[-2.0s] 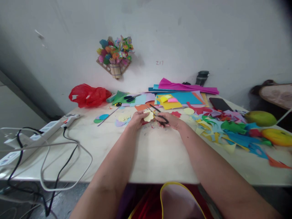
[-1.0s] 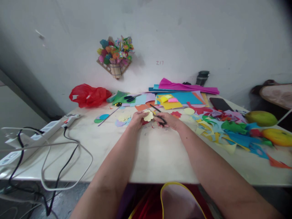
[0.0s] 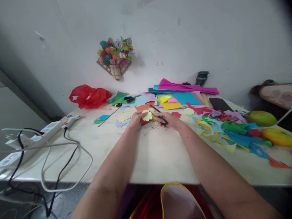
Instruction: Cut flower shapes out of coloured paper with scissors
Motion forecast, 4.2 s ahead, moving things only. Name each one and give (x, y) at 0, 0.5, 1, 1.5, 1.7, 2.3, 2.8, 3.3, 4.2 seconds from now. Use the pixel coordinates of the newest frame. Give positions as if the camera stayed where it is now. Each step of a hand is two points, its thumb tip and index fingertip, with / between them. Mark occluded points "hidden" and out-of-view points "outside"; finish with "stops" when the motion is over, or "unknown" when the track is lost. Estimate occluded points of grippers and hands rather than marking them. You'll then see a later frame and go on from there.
pale yellow paper flower: (147, 116) (148, 116) (153, 118) (151, 112) (148, 110) (146, 110) stops
black-handled scissors: (159, 118) (161, 113) (161, 112) (161, 111) (161, 112) (159, 117) stops
left hand: (149, 112)/(147, 114) (153, 116)/(151, 114) (158, 120)/(156, 116) (153, 114)/(151, 113) (152, 111)/(149, 112) (148, 110)/(147, 110) stops
right hand: (153, 119)/(157, 121) (155, 118)/(158, 113) (155, 116)/(156, 111) (155, 114)/(157, 110) (155, 114)/(158, 113) (153, 117)/(157, 120) stops

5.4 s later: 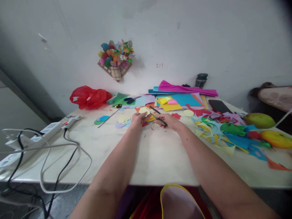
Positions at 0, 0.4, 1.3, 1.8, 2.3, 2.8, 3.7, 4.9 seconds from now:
pale yellow paper flower: (145, 111) (146, 112) (146, 114) (150, 115) (151, 115) (150, 115) (154, 120) (146, 115)
black-handled scissors: (158, 120) (159, 120) (159, 120) (159, 120) (159, 119) (159, 119) (163, 113) (159, 119)
left hand: (148, 113)/(147, 112) (149, 114)/(148, 112) (148, 113)/(147, 112) (150, 115)/(146, 115) (151, 115)/(145, 116) (149, 114)/(146, 115) (155, 118)/(151, 120) (148, 115)/(146, 114)
right hand: (153, 119)/(155, 121) (154, 121)/(155, 121) (153, 122)/(155, 121) (154, 120)/(155, 121) (153, 122)/(154, 120) (153, 120)/(155, 120) (156, 117)/(159, 113) (154, 121)/(158, 123)

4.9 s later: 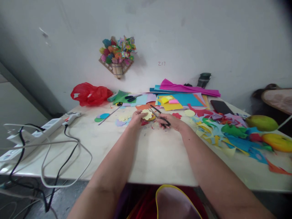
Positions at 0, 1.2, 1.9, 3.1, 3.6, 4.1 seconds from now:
right hand: (155, 120)/(158, 122) (154, 123)/(157, 122) (156, 118)/(159, 117) (156, 119)/(158, 123) (161, 121)/(163, 123) (156, 120)/(160, 122)

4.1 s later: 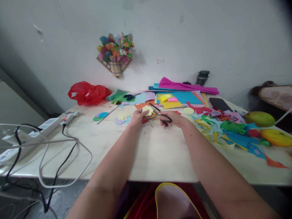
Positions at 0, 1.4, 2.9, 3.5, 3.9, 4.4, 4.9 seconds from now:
left hand: (151, 110)/(150, 110) (151, 110)/(149, 109) (149, 110)/(148, 109) (147, 109)/(146, 109) (145, 110)/(144, 108) stops
right hand: (156, 118)/(160, 120) (154, 117)/(158, 119) (153, 119)/(157, 120) (154, 119)/(158, 121) (156, 121)/(159, 122) (156, 124)/(158, 123) (157, 126)/(158, 125)

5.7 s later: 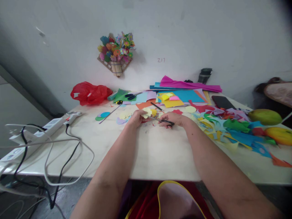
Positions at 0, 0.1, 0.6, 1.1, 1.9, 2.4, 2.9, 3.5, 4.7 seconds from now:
pale yellow paper flower: (147, 113) (147, 113) (148, 113) (147, 112) (146, 111) (143, 107) (146, 108) (147, 108) (152, 110)
black-handled scissors: (162, 121) (163, 121) (162, 121) (162, 120) (161, 121) (163, 113) (162, 115) (160, 115) (163, 109)
left hand: (147, 113)/(149, 111) (147, 114)/(149, 111) (148, 114)/(149, 112) (147, 113)/(149, 112) (146, 112)/(148, 110) (146, 107)/(145, 107) (148, 109)/(147, 108) (148, 108)/(144, 109) (155, 112)/(152, 111)
right hand: (158, 127)/(159, 125) (158, 127)/(159, 125) (157, 127)/(159, 125) (157, 127)/(159, 124) (157, 127)/(159, 125) (159, 117)/(164, 118) (156, 118)/(161, 119) (154, 115)/(158, 118) (156, 111)/(160, 108)

